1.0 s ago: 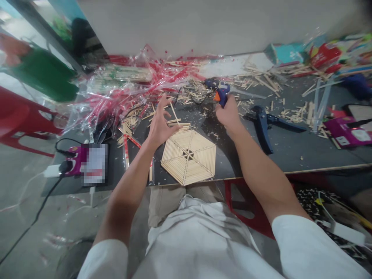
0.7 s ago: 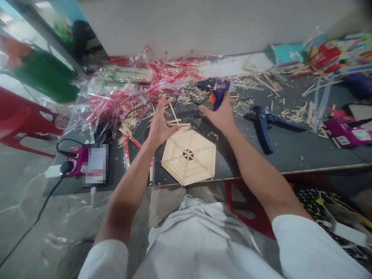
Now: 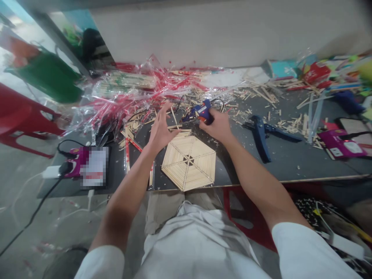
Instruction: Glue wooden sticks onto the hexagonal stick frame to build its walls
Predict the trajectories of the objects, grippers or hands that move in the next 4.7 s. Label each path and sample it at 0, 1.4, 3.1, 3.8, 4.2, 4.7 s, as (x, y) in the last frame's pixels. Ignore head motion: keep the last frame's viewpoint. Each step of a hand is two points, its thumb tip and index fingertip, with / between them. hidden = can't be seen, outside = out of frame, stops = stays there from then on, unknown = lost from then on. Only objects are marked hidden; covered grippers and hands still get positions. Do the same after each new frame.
blue hot glue gun: (201, 112) (204, 107) (214, 110) (217, 109) stops
short wooden stick: (175, 119) (178, 119) (156, 115) (162, 110) (178, 116) (178, 117)
short wooden stick: hidden hidden hidden hidden (185, 127) (197, 121)
left hand: (182, 129)/(169, 100) (182, 131)/(174, 101) (165, 122)/(151, 101) (172, 121)/(157, 97) (187, 130)/(171, 99) (186, 130)/(174, 100)
right hand: (201, 122)/(207, 120) (204, 119)/(207, 119) (213, 116)/(216, 107) (200, 120)/(199, 115) (186, 125)/(189, 123) (201, 111)/(202, 112)

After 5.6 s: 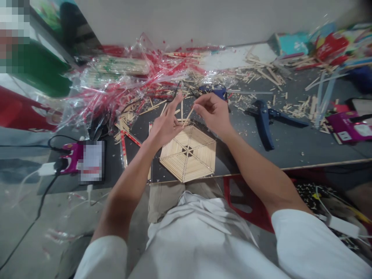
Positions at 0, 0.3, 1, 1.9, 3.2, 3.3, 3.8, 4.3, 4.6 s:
short wooden stick: (182, 111) (184, 111) (187, 113) (186, 114) (181, 111) (181, 111) (182, 113) (189, 116) (189, 117)
short wooden stick: (189, 115) (189, 116) (190, 115) (188, 116) (182, 111) (182, 111) (184, 113) (190, 116) (190, 117)
left hand: (186, 125)/(182, 93) (184, 126)/(184, 93) (190, 128)/(188, 95) (194, 130)/(182, 91) (192, 128)/(178, 90) (191, 127)/(178, 90) (190, 126)/(180, 90) (192, 131)/(188, 95) (193, 131)/(190, 96)
right hand: (192, 105)/(195, 105) (191, 106)/(192, 105) (187, 107)/(189, 102) (186, 113)/(187, 108) (184, 128)/(179, 111) (184, 128)/(179, 112) (184, 116)/(183, 112) (187, 114)/(184, 118) (186, 114)/(184, 118)

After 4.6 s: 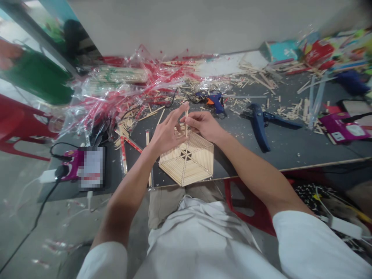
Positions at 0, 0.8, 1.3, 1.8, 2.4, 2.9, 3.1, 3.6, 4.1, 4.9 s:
blue hot glue gun: (214, 99) (214, 99) (214, 99) (214, 99) (214, 99) (214, 99) (214, 99) (211, 99) (223, 82) (200, 98)
short wooden stick: (186, 122) (184, 120) (178, 114) (178, 114) (180, 116) (178, 111) (173, 109) (167, 109) (168, 112) (171, 112)
short wooden stick: (187, 122) (185, 120) (179, 114) (179, 114) (182, 116) (180, 111) (174, 110) (168, 110) (169, 113) (172, 112)
left hand: (190, 136)/(186, 102) (190, 135)/(182, 101) (188, 130)/(172, 97) (189, 130)/(172, 96) (190, 132)/(179, 100) (189, 130)/(174, 97) (183, 126)/(161, 89) (171, 128)/(162, 89) (161, 132)/(170, 97) (171, 128)/(168, 98)
right hand: (183, 119)/(182, 123) (182, 121)/(180, 125) (178, 131)/(179, 127) (179, 130)/(179, 128) (179, 133)/(181, 127) (180, 124)/(181, 124) (191, 110)/(193, 113) (211, 104)/(216, 98) (220, 95)/(218, 88) (191, 112)/(198, 106)

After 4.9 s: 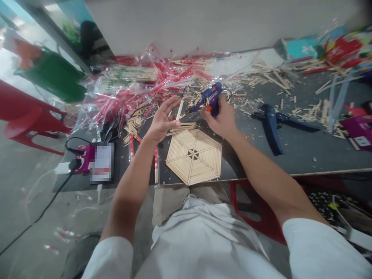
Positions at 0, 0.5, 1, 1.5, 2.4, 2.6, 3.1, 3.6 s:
blue hot glue gun: (210, 97) (207, 97) (208, 97) (209, 96) (212, 94) (213, 94) (215, 92) (217, 90)
right hand: (200, 110)/(208, 105) (200, 111)/(205, 104) (200, 111)/(205, 103) (201, 108)/(206, 103) (206, 105)/(210, 100) (207, 103)/(211, 100) (210, 101)/(213, 97) (212, 99)/(215, 96)

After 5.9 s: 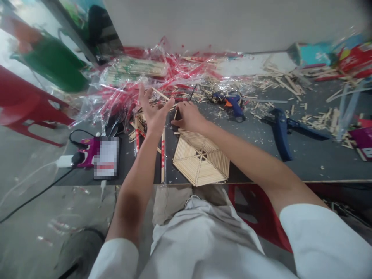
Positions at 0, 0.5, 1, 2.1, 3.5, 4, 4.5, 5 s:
short wooden stick: (166, 98) (168, 94) (181, 100) (195, 115) (197, 115) stops
short wooden stick: (167, 98) (168, 94) (182, 100) (195, 115) (198, 115) stops
short wooden stick: (176, 114) (185, 112) (199, 110) (199, 115) stops

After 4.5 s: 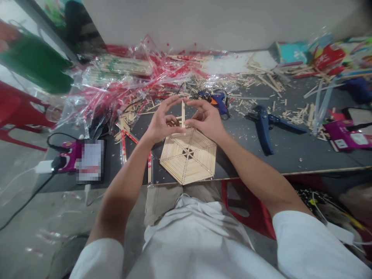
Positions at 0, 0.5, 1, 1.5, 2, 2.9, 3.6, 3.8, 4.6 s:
short wooden stick: (183, 115) (182, 114) (184, 114) (183, 117) (186, 116) (189, 112) (189, 118) (188, 117) (181, 107)
short wooden stick: (183, 115) (183, 114) (185, 114) (184, 117) (187, 116) (190, 112) (189, 118) (189, 117) (181, 107)
left hand: (186, 134)/(179, 94) (185, 133)/(179, 94) (185, 135)/(180, 92) (186, 135)/(186, 101) (189, 135)/(186, 97) (185, 126)/(187, 113) (184, 121)/(176, 129) (184, 121)/(180, 127) (175, 116)/(178, 116)
right hand: (182, 123)/(185, 106) (182, 124)/(186, 105) (187, 115)/(185, 101) (184, 115)/(187, 108) (188, 115)/(184, 120) (183, 118)/(187, 119) (185, 121)/(181, 121) (184, 120)/(182, 120) (191, 109)/(187, 114)

